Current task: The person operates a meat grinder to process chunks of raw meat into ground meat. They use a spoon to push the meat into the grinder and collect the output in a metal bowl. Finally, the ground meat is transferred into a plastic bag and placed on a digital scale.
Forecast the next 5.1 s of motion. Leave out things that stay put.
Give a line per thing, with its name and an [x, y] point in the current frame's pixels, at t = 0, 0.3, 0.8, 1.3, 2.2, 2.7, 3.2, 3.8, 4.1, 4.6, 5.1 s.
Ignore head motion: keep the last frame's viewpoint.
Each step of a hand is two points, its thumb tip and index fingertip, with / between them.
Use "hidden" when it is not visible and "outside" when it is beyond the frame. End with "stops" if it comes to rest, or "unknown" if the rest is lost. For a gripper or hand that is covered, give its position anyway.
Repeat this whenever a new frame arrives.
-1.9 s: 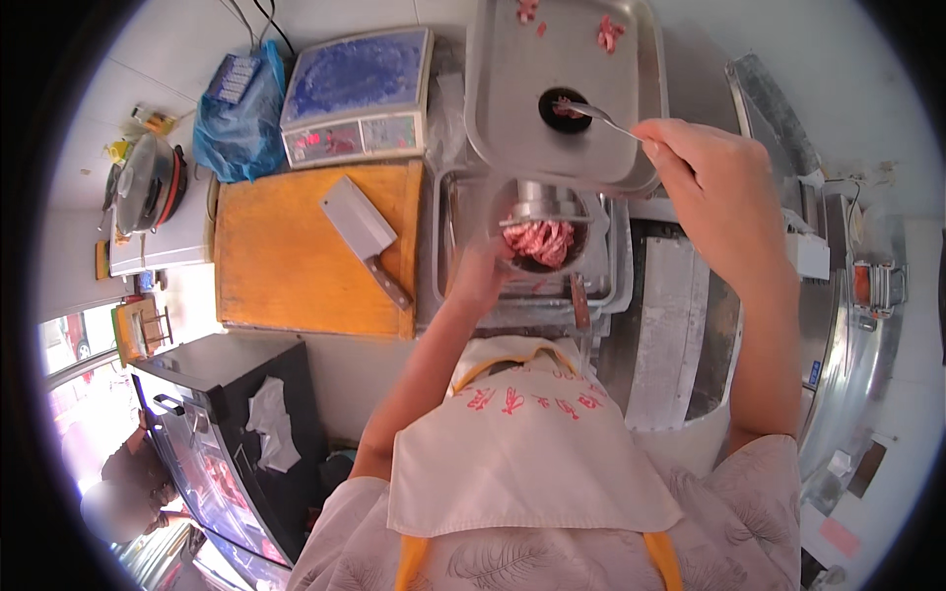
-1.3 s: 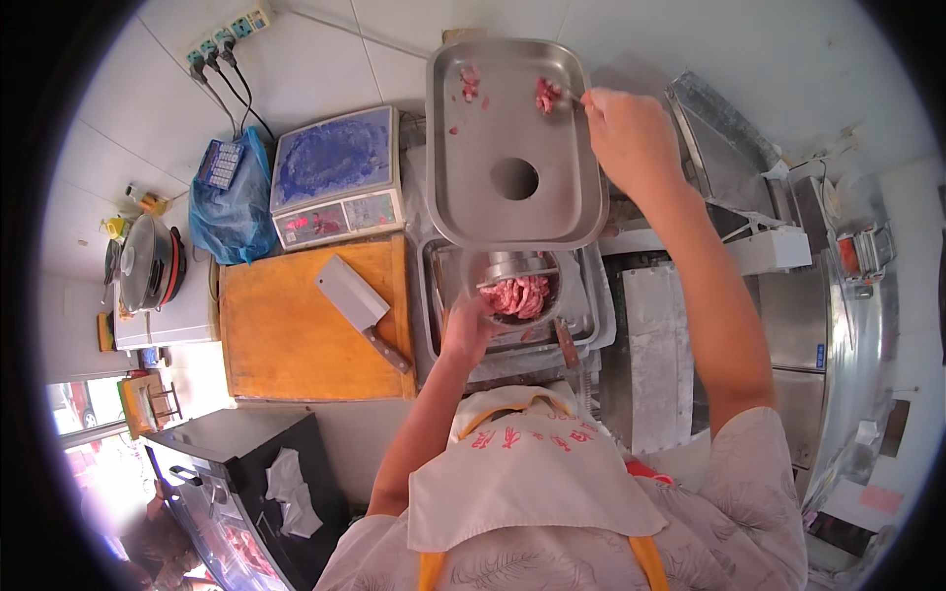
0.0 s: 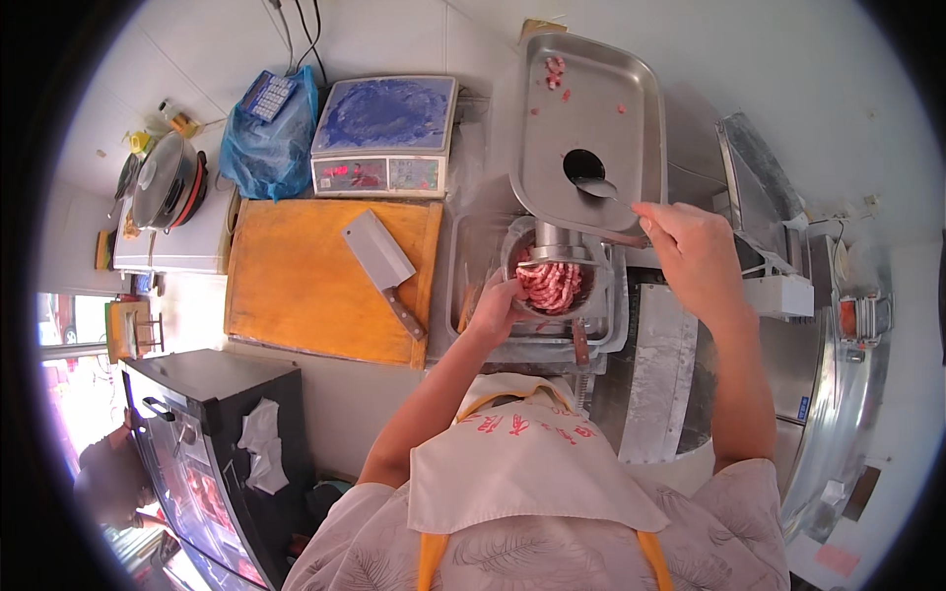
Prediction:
metal spoon: [612, 195] [639, 173] [579, 90] [585, 63] [606, 123] [612, 189] [630, 144] [636, 127] [632, 176] [626, 136] [622, 162]
right hand: [652, 221]/[642, 203] [689, 199]/[675, 180] [618, 99]/[610, 96] [617, 72]/[609, 67] [646, 131]/[637, 123] [655, 211]/[643, 200] [672, 175]/[661, 164] [672, 150]/[664, 144] [685, 207]/[674, 196] [673, 162]/[665, 155] [677, 173]/[665, 167]

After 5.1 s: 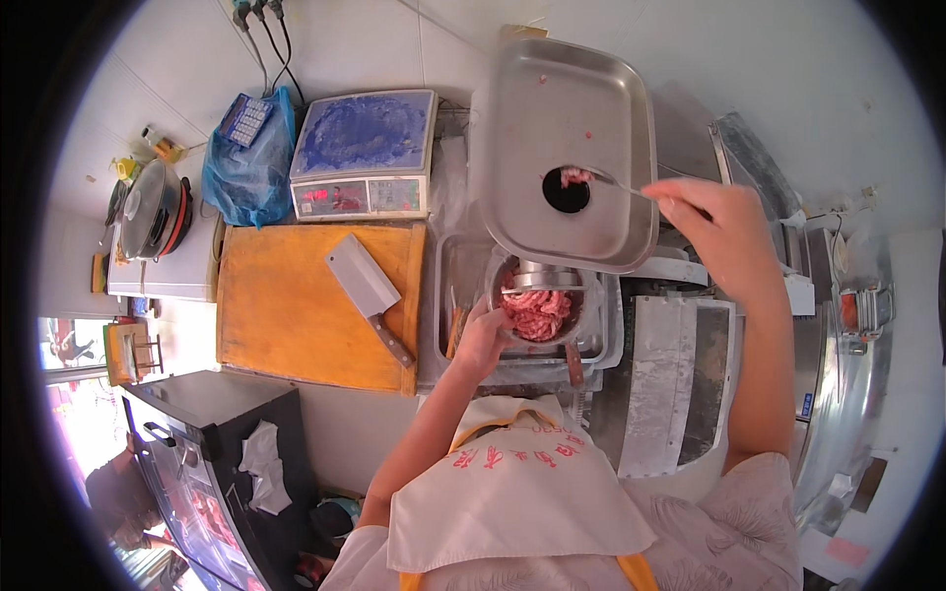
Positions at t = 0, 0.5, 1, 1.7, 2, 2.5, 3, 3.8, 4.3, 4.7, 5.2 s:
metal spoon: [609, 180] [607, 204] [637, 229] [603, 147] [604, 188] [611, 212] [607, 192] [568, 123] stops
round metal bowl: [537, 307] [536, 305] [538, 305] [538, 305] [538, 305] [539, 286] [533, 301] [530, 309] [531, 309] [530, 309] [544, 306]
clear plastic bag of ground meat: [537, 312] [536, 309] [538, 310] [538, 309] [539, 306] [539, 286] [533, 305] [531, 312] [531, 312] [530, 312] [544, 306]
left hand: [506, 322]/[514, 297] [504, 320]/[513, 296] [508, 318]/[516, 289] [507, 318]/[513, 292] [514, 312]/[518, 300] [512, 306]/[508, 282] [507, 316]/[512, 296] [501, 326]/[509, 298] [498, 326]/[510, 306] [496, 324]/[512, 305] [494, 292]/[513, 283]
right hand: [670, 192]/[657, 183] [658, 214]/[649, 199] [692, 246]/[679, 230] [649, 150]/[641, 145] [670, 213]/[657, 200] [667, 236]/[654, 213] [662, 214]/[651, 198] [618, 132]/[611, 118] [600, 282]/[595, 275] [571, 298]/[560, 284] [581, 296]/[565, 282]

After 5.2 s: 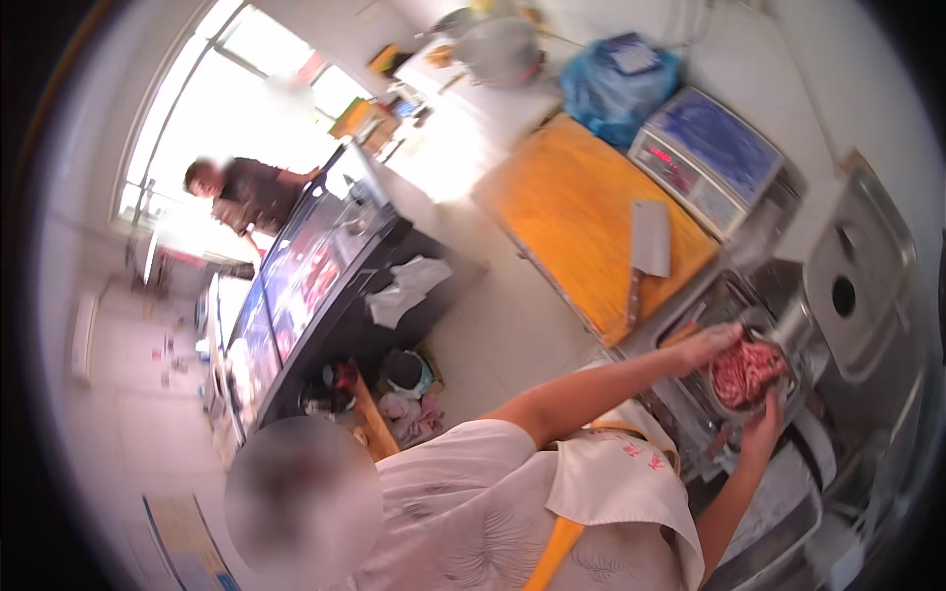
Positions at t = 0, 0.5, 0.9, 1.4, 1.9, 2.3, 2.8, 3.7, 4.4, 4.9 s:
metal spoon: [866, 249] [866, 249] [866, 249] [866, 249] [866, 249] [857, 246] [834, 369] [825, 314] hidden hidden
round metal bowl: [746, 375] [755, 363] [755, 362] [742, 359] [733, 361] [734, 360] [728, 354] [728, 359] stops
clear plastic bag of ground meat: [746, 375] [755, 363] [755, 362] [740, 362] [731, 363] [733, 361] [726, 355] [727, 360] stops
left hand: [733, 329]/[744, 338] [739, 318]/[747, 334] [740, 314]/[743, 333] [728, 309]/[739, 323] [724, 311]/[735, 329] stops
right hand: [772, 393]/[769, 375] [778, 388]/[780, 376] [770, 392]/[774, 382] [777, 395]/[770, 384] [855, 406]/[864, 395] [876, 278]/[876, 269] [826, 380]/[817, 379] [815, 321]/[809, 311] [814, 326]/[808, 321] [815, 327]/[811, 320]

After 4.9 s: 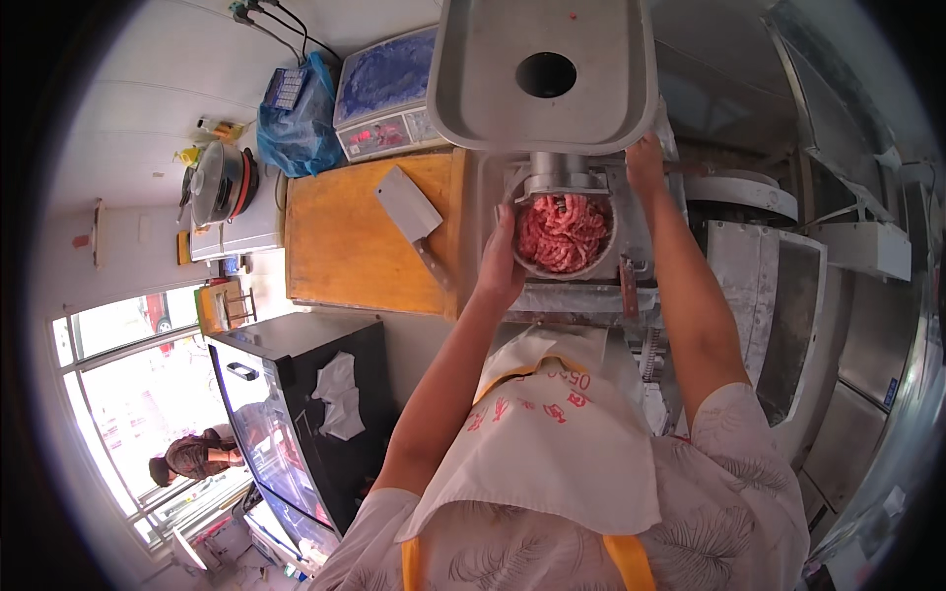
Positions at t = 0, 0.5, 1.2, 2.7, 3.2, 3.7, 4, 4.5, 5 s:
metal spoon: hidden hidden [611, 250] [609, 255] [591, 240] [585, 271] [589, 285] [586, 292] [587, 274]
round metal bowl: [563, 230] [562, 231] [559, 230] [568, 238] [569, 236] [566, 240] [557, 243] [545, 229] [540, 222]
left hand: [502, 206]/[535, 202] [502, 204]/[535, 200] [507, 195]/[540, 192] [523, 204]/[556, 203] [522, 202]/[554, 202] [519, 206]/[553, 204] [514, 213]/[546, 211] [500, 206]/[534, 208] [494, 201]/[529, 205]
right hand: [629, 118]/[622, 115] [638, 121]/[627, 122] [615, 292]/[607, 272] [616, 300]/[621, 286] [604, 276]/[607, 265] [604, 302]/[605, 291] [605, 316]/[605, 306] [603, 326]/[604, 314] [616, 320]/[613, 314]

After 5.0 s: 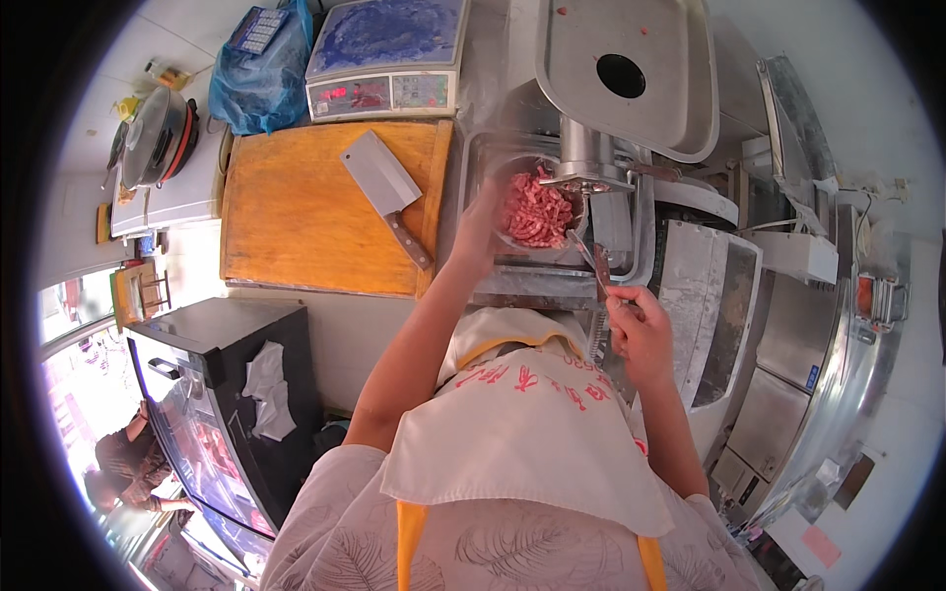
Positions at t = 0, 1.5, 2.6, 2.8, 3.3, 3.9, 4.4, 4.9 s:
round metal bowl: [537, 205] [374, 352] [281, 262] [288, 244] stops
clear plastic bag of ground meat: [537, 207] [383, 344] [290, 258] [298, 244] [296, 245] [277, 250] [186, 252] [178, 219]
left hand: [486, 180]/[511, 188] [336, 365]/[355, 335] [265, 264]/[282, 256] [276, 246]/[281, 248] [285, 239]/[290, 238] [265, 286]/[265, 286] [154, 258]/[164, 249] [154, 227]/[164, 221]
right hand: [614, 302]/[608, 296] [744, 103]/[764, 45] [313, 214]/[311, 214] [298, 213]/[300, 214] [288, 228]/[296, 223] [330, 211]/[336, 208] [230, 179]/[224, 180] [193, 166]/[193, 173]

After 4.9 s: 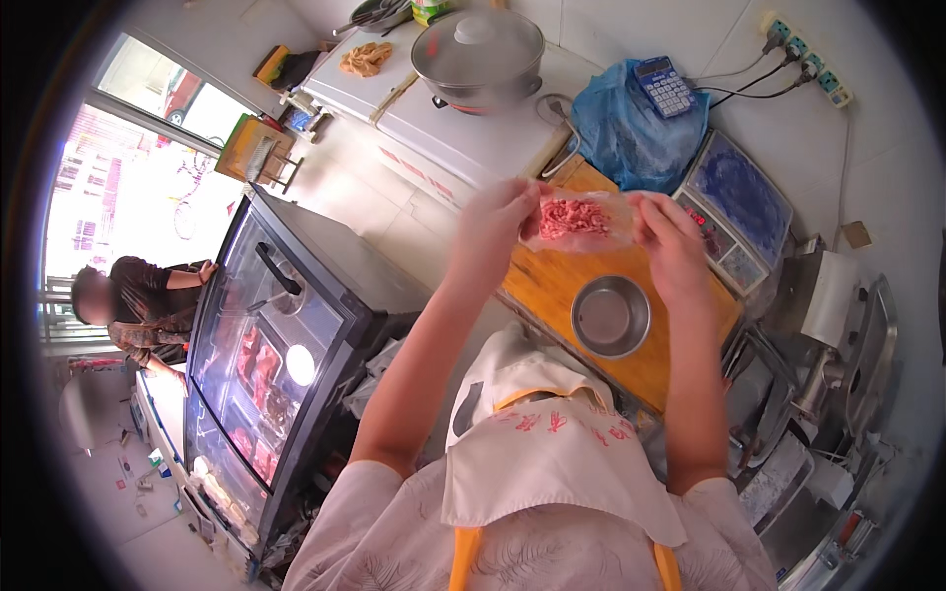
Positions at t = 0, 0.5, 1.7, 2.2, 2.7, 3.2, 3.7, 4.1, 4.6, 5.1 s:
clear plastic bag of ground meat: [578, 222] [575, 234] [567, 245] [566, 246] [576, 246] [517, 233] [572, 231] [686, 207] [611, 292] [588, 297]
left hand: [535, 193]/[545, 197] [535, 190]/[545, 198] [554, 220]/[547, 227] [544, 229]/[538, 221] [563, 238]/[571, 232] [491, 208]/[491, 209] [558, 191]/[551, 190] [682, 173]/[672, 169] [592, 269]/[585, 272] [561, 288]/[559, 287]
right hand: [646, 203]/[631, 203] [636, 199]/[625, 203] [608, 234]/[614, 232] [618, 248]/[628, 246] [651, 327]/[654, 332] [720, 298]/[735, 283] [728, 324]/[737, 313] [710, 333]/[720, 320] [716, 294]/[732, 276] [718, 287]/[731, 269]

